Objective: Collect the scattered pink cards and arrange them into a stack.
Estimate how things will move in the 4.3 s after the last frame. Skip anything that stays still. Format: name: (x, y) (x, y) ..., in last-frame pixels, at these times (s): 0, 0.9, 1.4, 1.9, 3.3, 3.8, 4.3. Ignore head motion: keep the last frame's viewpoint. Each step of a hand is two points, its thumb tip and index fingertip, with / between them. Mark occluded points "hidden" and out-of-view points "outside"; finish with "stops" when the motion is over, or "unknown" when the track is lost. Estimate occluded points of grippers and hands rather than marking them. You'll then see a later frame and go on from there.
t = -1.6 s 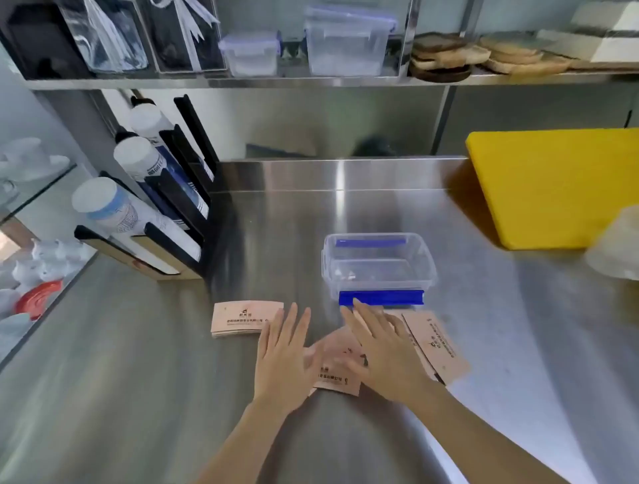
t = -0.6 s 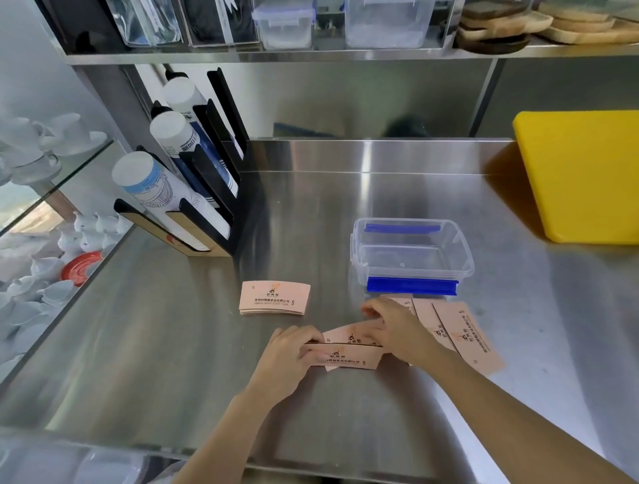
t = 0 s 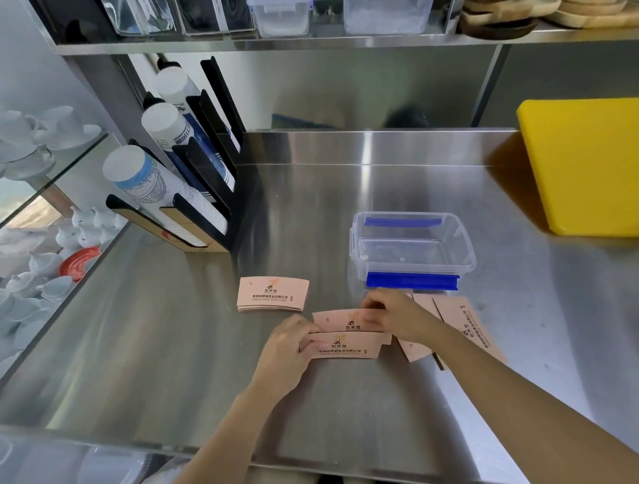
pink card bundle: (344, 346) (369, 330) (363, 322) (365, 326) (374, 332) stops
pink printed card: (468, 324) (445, 337) (433, 343) (429, 353) hidden hidden hidden
pink printed card: (427, 306) (427, 306) hidden hidden (452, 327) (434, 331) (425, 330)
pink printed card: (412, 346) (412, 346) (412, 346) (412, 346) (412, 346) (413, 295) (405, 292)
left hand: (326, 339)/(323, 332) (338, 325)/(352, 313) (334, 317)/(347, 307) (337, 320)/(349, 309) (348, 328)/(344, 310) (346, 325)/(346, 311) (341, 324)/(349, 305)
right hand: (359, 312)/(360, 315) (432, 300)/(436, 303) (435, 320)/(455, 301) (420, 341)/(411, 301) (456, 320)/(445, 320) (415, 298)/(407, 292) (411, 301)/(417, 304)

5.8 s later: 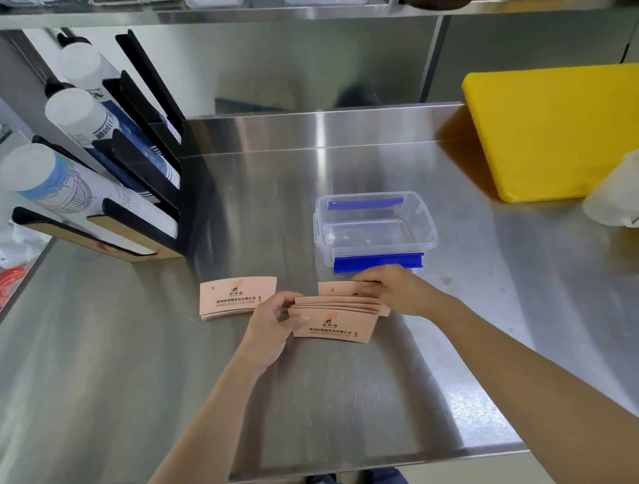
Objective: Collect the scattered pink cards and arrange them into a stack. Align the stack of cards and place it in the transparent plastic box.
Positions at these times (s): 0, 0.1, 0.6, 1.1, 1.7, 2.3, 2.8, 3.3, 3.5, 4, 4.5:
pink card bundle: (334, 321) (334, 317) (334, 309) (335, 312) (325, 307) (269, 282) (235, 291) (238, 293) (239, 296) (235, 301) (241, 307)
left hand: (306, 320)/(308, 302) (306, 314)/(308, 296) (315, 310)/(314, 291) (305, 287)/(311, 290) (296, 313)/(291, 298) (237, 281)/(234, 275) (206, 289)/(206, 293) (221, 293)/(211, 303) (227, 301)/(211, 302) (227, 314)/(212, 293) (203, 287)/(215, 290)
right hand: (360, 286)/(350, 290) (349, 286)/(335, 289) (359, 319)/(337, 296) (357, 320)/(349, 287) (365, 305)/(359, 297) (309, 273)/(306, 279) (268, 279)/(274, 289) (251, 291)/(274, 292) (254, 298)/(273, 296) (253, 311)/(258, 286) (267, 276)/(260, 283)

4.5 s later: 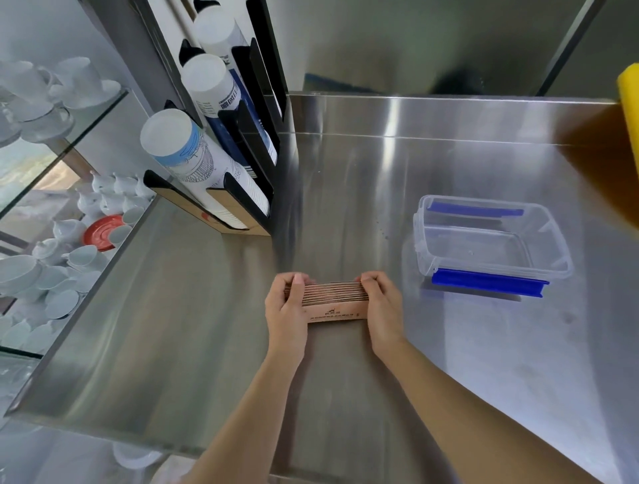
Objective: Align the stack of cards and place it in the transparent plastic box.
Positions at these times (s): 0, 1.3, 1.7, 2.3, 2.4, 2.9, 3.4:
pink card bundle: (332, 302) (338, 305) (336, 303) (420, 214) (449, 200) (483, 217) (479, 232)
left hand: (298, 275)/(310, 280) (320, 319)/(309, 291) (312, 323)/(305, 293) (379, 227)/(350, 217) (403, 207)/(379, 202) (449, 209)/(439, 210) (449, 232)/(428, 204)
right hand: (362, 274)/(354, 281) (367, 318)/(367, 284) (367, 318)/(374, 288) (458, 219)/(486, 203) (485, 206)/(511, 195) (514, 221)/(526, 223) (502, 229)/(507, 228)

